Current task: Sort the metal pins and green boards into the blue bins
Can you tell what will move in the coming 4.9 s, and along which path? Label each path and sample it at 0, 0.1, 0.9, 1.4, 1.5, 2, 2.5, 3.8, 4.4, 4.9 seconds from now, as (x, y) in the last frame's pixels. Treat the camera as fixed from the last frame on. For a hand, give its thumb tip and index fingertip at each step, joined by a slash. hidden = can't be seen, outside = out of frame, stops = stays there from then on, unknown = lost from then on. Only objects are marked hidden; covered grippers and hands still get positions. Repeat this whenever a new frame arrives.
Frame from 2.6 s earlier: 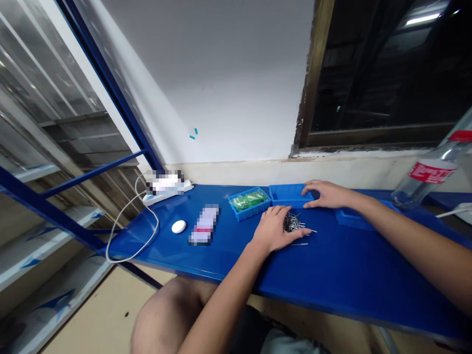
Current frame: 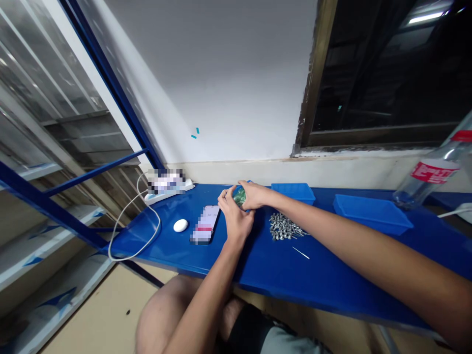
small blue plastic bin: (243, 200) (243, 200) (242, 200) (245, 202) (245, 200) (256, 198) (257, 195) (241, 190) stops
bunch of small green boards: (240, 196) (239, 196) (239, 194) (242, 190) (245, 188) (270, 172) (280, 174) (257, 192) (254, 195) (252, 195)
left hand: (250, 208)/(238, 187) (251, 208)/(238, 187) (250, 207)/(238, 189) (255, 204)/(238, 186) (256, 204)/(238, 185) (250, 211)/(259, 191) (247, 214)/(269, 199) (242, 201)/(226, 181) (250, 198)/(249, 185) (259, 205)/(249, 185)
right hand: (245, 209)/(238, 186) (245, 208)/(238, 187) (249, 202)/(237, 183) (250, 197)/(241, 184) (251, 195)/(243, 182) (267, 183)/(263, 171) (278, 185)/(273, 172) (259, 201)/(249, 192) (255, 202)/(247, 194) (255, 202)/(245, 194)

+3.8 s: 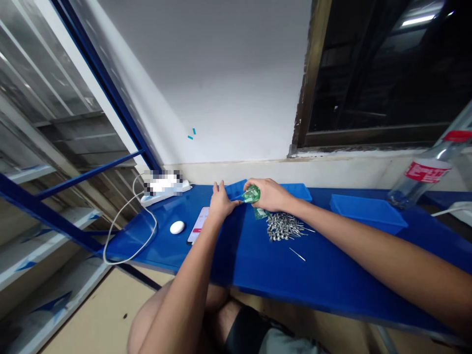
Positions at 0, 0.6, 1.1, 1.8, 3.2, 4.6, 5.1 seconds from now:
bunch of small green boards: (252, 194) (250, 196) (247, 197) (248, 194) (256, 230) (245, 220) (245, 220)
left hand: (239, 202)/(223, 182) (246, 199)/(245, 186) (255, 206)/(245, 186) (245, 202)/(239, 187) (262, 220)/(251, 197) (287, 205)/(284, 194) (288, 217)/(288, 214)
right hand: (255, 203)/(245, 193) (252, 203)/(244, 195) (252, 203)/(241, 195) (248, 204)/(242, 194) (254, 251)/(237, 209) (290, 237)/(282, 226) (293, 228)/(289, 231)

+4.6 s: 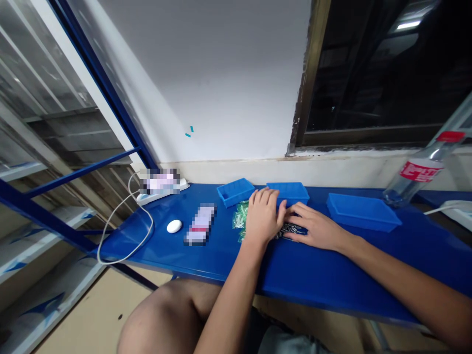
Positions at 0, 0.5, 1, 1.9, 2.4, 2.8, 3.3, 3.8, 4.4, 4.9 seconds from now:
metal pin: hidden hidden hidden hidden hidden hidden hidden (283, 210) (289, 193) hidden
left hand: (284, 204)/(282, 192) (285, 216)/(286, 213) (283, 215)/(284, 213) (288, 218)/(287, 198) (283, 214)/(288, 211) (285, 215)/(287, 205) (286, 216)/(286, 203) (286, 215)/(284, 195) (270, 206)/(268, 191) (250, 197)/(251, 188)
right hand: (288, 235)/(280, 224) (291, 226)/(287, 229) (294, 220)/(285, 219) (293, 212)/(289, 206) (291, 214)/(290, 214) (293, 216)/(288, 208) (290, 216)/(286, 213) (292, 212)/(289, 215) (292, 197)/(292, 204) (313, 205)/(314, 188)

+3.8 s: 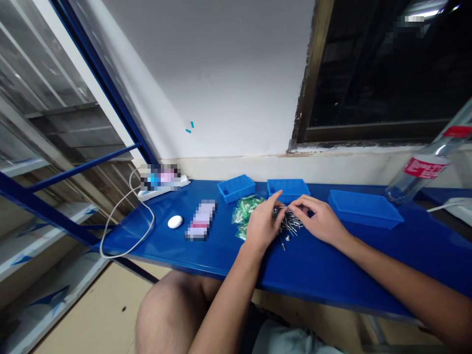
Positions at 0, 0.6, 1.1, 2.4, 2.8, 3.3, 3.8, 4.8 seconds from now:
small blue plastic bin: (236, 188) (236, 188) (237, 185) (243, 192) stops
small blue plastic bin: (364, 208) (364, 208) (370, 207) (341, 201) stops
metal pin: (284, 206) (290, 189) hidden hidden hidden hidden hidden hidden
left hand: (286, 211)/(285, 191) (271, 202)/(269, 187) (251, 193)/(252, 185) (244, 201)/(252, 197) (247, 200)/(252, 197) (267, 185)/(267, 184) (293, 207)/(291, 204) (279, 196)/(279, 186)
right hand: (292, 208)/(290, 212) (293, 193)/(293, 201) (314, 202)/(316, 184) (306, 199)/(301, 199) (307, 197)/(301, 198) (299, 199)/(294, 189) (290, 212)/(286, 214) (292, 202)/(288, 198)

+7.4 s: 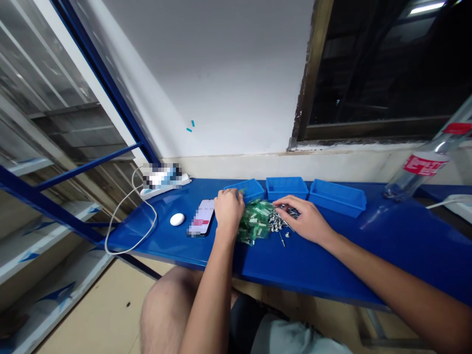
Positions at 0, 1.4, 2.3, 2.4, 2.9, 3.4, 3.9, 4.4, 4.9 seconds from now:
small green board: hidden hidden (275, 197) (277, 196) (274, 202) (273, 200) (267, 199) (270, 201) (264, 203)
left hand: (239, 192)/(239, 192) (272, 196)/(278, 191) (269, 199)/(267, 187) (269, 199)/(268, 188) (275, 205)/(279, 198) (275, 203)/(270, 197) (272, 202)/(275, 196) (275, 203)/(273, 202) (279, 206)/(277, 197)
right hand: (279, 209)/(273, 206) (269, 220)/(261, 212) (280, 201)/(279, 194) (279, 203)/(280, 194) (283, 199)/(279, 193) (279, 206)/(279, 201) (278, 208)/(275, 199) (279, 207)/(279, 202) (279, 209)/(277, 198)

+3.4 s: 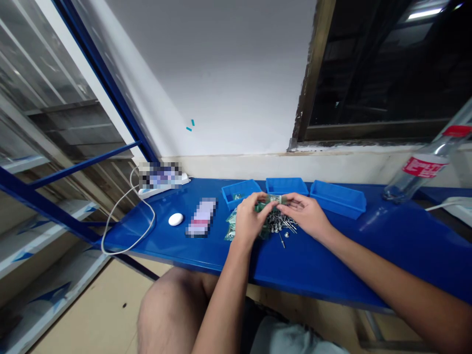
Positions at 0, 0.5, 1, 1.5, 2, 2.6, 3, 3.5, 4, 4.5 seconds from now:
small green board: (274, 201) (268, 200) (270, 201) (265, 204) hidden hidden hidden hidden hidden hidden
left hand: (275, 203)/(270, 198) (272, 203)/(275, 197) (275, 204)/(273, 202) (280, 207)/(277, 198) (240, 191)/(244, 186) (239, 194)/(240, 198) (241, 195)/(243, 192) (248, 195)/(250, 192) (260, 197)/(264, 192) (278, 194)/(283, 189)
right hand: (279, 207)/(280, 201) (278, 209)/(275, 200) (279, 208)/(279, 202) (279, 210)/(277, 199) (281, 206)/(277, 202) (278, 212)/(272, 209) (277, 212)/(270, 213) (281, 208)/(276, 209) (278, 217)/(273, 218) (275, 217)/(269, 217)

